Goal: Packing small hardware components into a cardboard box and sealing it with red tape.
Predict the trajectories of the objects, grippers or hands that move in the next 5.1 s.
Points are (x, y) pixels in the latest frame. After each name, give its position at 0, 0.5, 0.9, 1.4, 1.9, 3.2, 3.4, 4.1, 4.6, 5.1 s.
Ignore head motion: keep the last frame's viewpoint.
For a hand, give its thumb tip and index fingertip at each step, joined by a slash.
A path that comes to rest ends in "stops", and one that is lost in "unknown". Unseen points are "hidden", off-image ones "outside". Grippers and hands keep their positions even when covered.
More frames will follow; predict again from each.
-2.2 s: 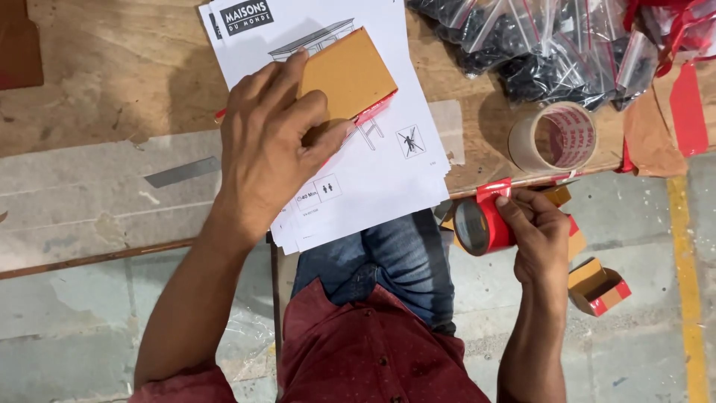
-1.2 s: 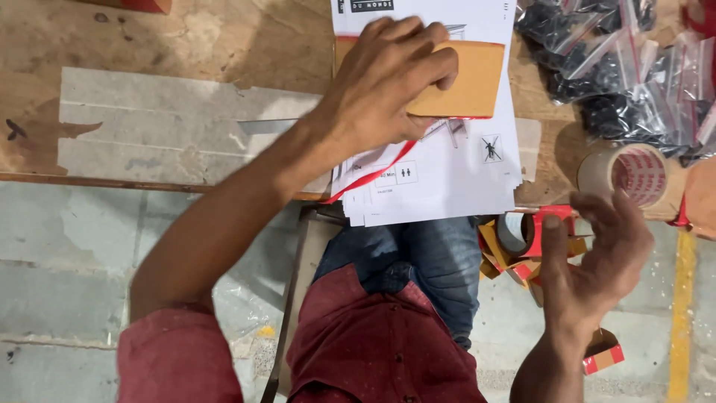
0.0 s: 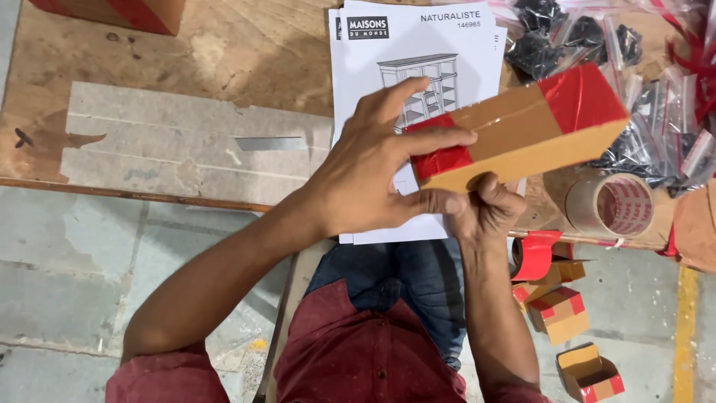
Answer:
brown cardboard box with red-taped ends and attached ribbon: (517, 132) (519, 145) (518, 146) (517, 150) (514, 148) (510, 148) (492, 150) (477, 148) (482, 169) (476, 174)
roll of red tape: (528, 257) (528, 257) (528, 257) (528, 257) (528, 257) (528, 257) (528, 257) (514, 258) (519, 283) (459, 266)
left hand: (449, 203)/(469, 132) (440, 187)/(431, 138) (417, 194)/(428, 178) (411, 187)/(403, 179) (469, 208)/(465, 152) (449, 223)/(450, 181) (452, 218)/(453, 167) (442, 206)/(431, 159) (438, 223)/(451, 201) (434, 226)/(443, 209)
right hand: (497, 173)/(498, 134) (492, 185)/(491, 169) (498, 184)/(495, 164) (489, 189)/(501, 173) (492, 191)/(491, 153) (470, 197)/(485, 179) (454, 197)/(467, 192) (549, 256)/(558, 251) (549, 265)/(549, 263) (501, 266)/(497, 255)

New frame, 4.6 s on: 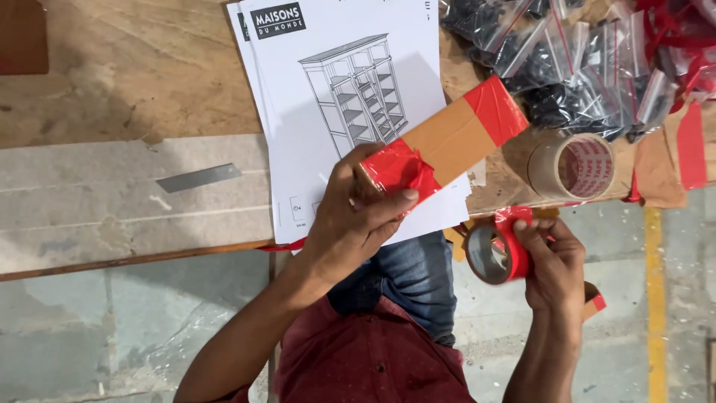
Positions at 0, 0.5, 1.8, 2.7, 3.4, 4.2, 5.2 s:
brown cardboard box with red-taped ends and attached ribbon: (442, 148) (437, 154) (422, 142) (413, 146) (427, 154) (439, 155) (421, 130)
roll of red tape: (499, 251) (435, 255) (434, 271) (419, 253) (415, 260) (435, 270) (416, 246)
left hand: (404, 211)/(411, 194) (401, 215)/(404, 203) (412, 226)/(402, 223) (404, 219)/(388, 178) (409, 225)/(382, 169) (398, 225)/(396, 172) (378, 208)/(350, 134)
right hand: (526, 227)/(526, 224) (476, 248)/(471, 234) (424, 186)/(424, 182) (434, 206)/(468, 138) (390, 277)/(415, 158) (389, 249)/(391, 158) (428, 260)/(449, 177)

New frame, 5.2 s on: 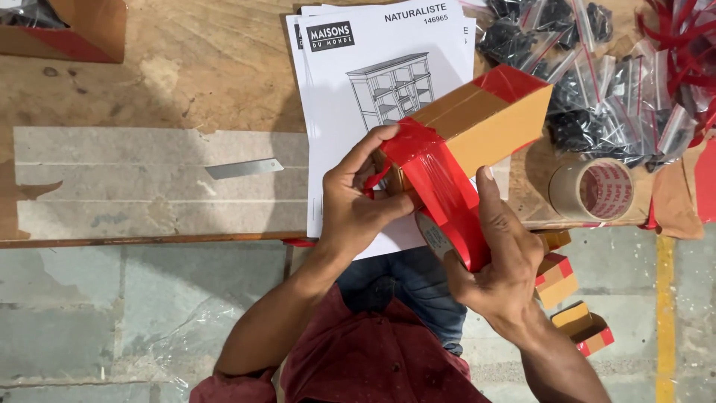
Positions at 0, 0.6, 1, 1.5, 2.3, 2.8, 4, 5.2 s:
brown cardboard box with red-taped ends and attached ribbon: (464, 129) (497, 129) (509, 129) (499, 145) (428, 77) (435, 76) (423, 72) (403, 79)
roll of red tape: (453, 235) (455, 239) (449, 233) (435, 228) (416, 164) (419, 161) (405, 162) (412, 162)
left hand: (416, 200)/(397, 128) (422, 217)/(395, 129) (421, 218)/(397, 129) (423, 197)/(399, 142) (363, 102)/(359, 116) (405, 174)/(399, 81) (356, 121)/(359, 88) (393, 174)/(328, 87)
right hand: (459, 252)/(490, 172) (457, 248)/(499, 188) (450, 247)/(473, 177) (433, 239)/(439, 169) (429, 182)/(388, 81) (415, 192)/(411, 84) (389, 174)/(410, 79) (406, 177)/(430, 79)

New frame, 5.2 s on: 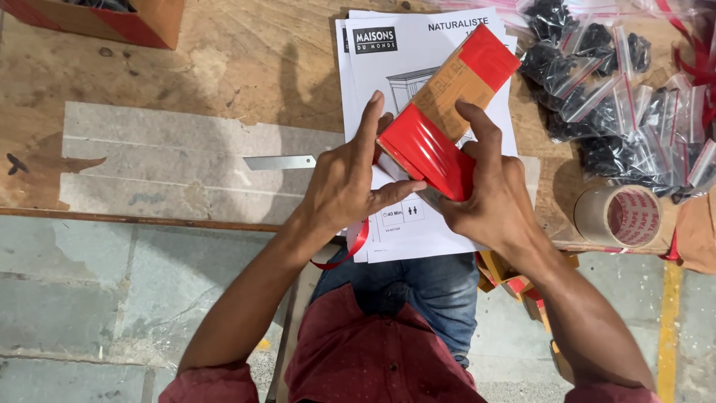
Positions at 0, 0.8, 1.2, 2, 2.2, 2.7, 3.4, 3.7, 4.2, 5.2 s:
brown cardboard box with red-taped ends and attached ribbon: (450, 98) (474, 111) (460, 101) (455, 110) stops
roll of red tape: (444, 179) (443, 187) (426, 224) (426, 224) (426, 224) (426, 224) (426, 224) (438, 213) (450, 223) (454, 222)
metal cutter blade: (280, 162) (280, 162) (280, 162) (246, 172) (244, 183) (239, 204) (463, 185) (451, 175) (456, 190) (429, 192)
left hand: (424, 188)/(372, 98) (423, 175)/(438, 135) (410, 187)/(435, 159) (407, 324)/(425, 298) (413, 322)/(431, 301) (427, 317)/(436, 299) (451, 274)/(378, 185) (466, 235)/(374, 150) (463, 238)/(380, 148) (466, 253)/(386, 154)
right hand: (435, 193)/(472, 101) (432, 200)/(464, 100) (413, 193)/(406, 140) (289, 206)/(283, 193) (287, 210)/(283, 206) (276, 226)/(276, 228) (504, 177)/(498, 162) (499, 183)/(480, 167) (500, 219)/(478, 178) (541, 190)/(536, 170)

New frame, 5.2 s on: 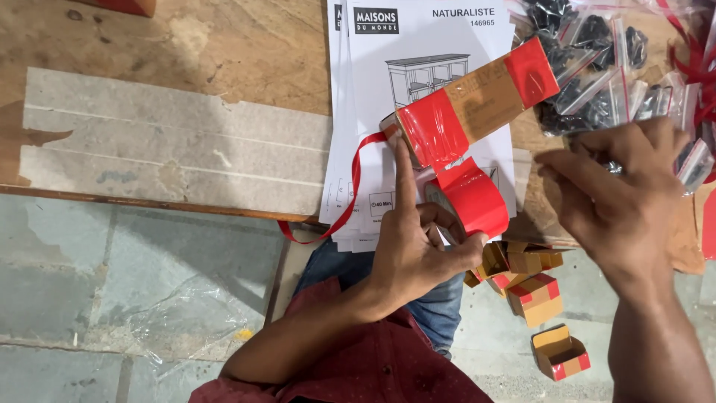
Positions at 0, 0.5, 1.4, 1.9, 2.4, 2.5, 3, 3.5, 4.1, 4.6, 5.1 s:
brown cardboard box with red-taped ends and attached ribbon: (472, 103) (472, 103) (472, 103) (475, 95) (473, 91) (473, 91) (473, 91) (473, 91) (474, 102) (450, 142) (455, 131)
roll of red tape: (468, 205) (462, 204) (474, 211) (478, 213) (477, 207) (479, 208) (481, 214) (482, 216) (537, 253) (536, 246) (551, 245)
metal cutter blade: (441, 174) (429, 175) (506, 169) (515, 169) stops
left hand: (476, 238)/(396, 139) (481, 240)/(397, 139) (484, 251)/(400, 153) (483, 256)/(400, 157) (483, 255)/(402, 158) (485, 256)/(405, 158) (485, 260)/(410, 163) (489, 264)/(418, 168) (429, 144)/(441, 63) (415, 187)/(420, 127) (431, 195)/(449, 97)
right hand: (550, 177)/(547, 156) (450, 189)/(455, 169) (517, 208)/(522, 158) (449, 161)/(423, 114) (507, 144)/(486, 98) (523, 156)/(507, 132) (503, 198)/(488, 180) (530, 215)/(514, 195) (586, 283)/(586, 262) (584, 277)/(585, 257) (598, 281)/(600, 262)

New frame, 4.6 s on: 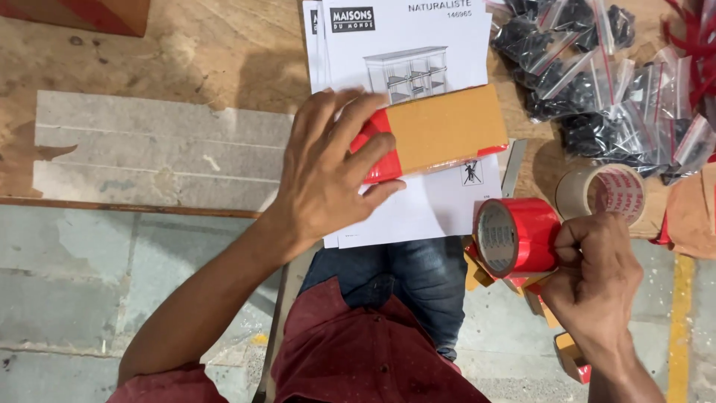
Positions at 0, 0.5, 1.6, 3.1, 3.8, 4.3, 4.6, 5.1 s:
brown cardboard box with red-taped ends and attached ribbon: (427, 134) (430, 123) (402, 125) (402, 125) (402, 125) (399, 141) (399, 132) (411, 131)
roll of red tape: (518, 237) (528, 239) (498, 202) (474, 193) stops
left hand: (394, 182)/(388, 124) (409, 189)/(410, 92) (463, 104)/(466, 94) (436, 72)/(427, 77) (458, 80)/(429, 75) (446, 97)/(426, 67) (443, 130)/(460, 71) (426, 161)/(437, 81)
right hand: (575, 269)/(572, 248) (587, 272)/(586, 253) (485, 244)/(492, 217) (461, 199)/(457, 188) (458, 198)/(453, 186) (459, 198)/(453, 185) (458, 198)/(453, 187) (470, 195)/(465, 185)

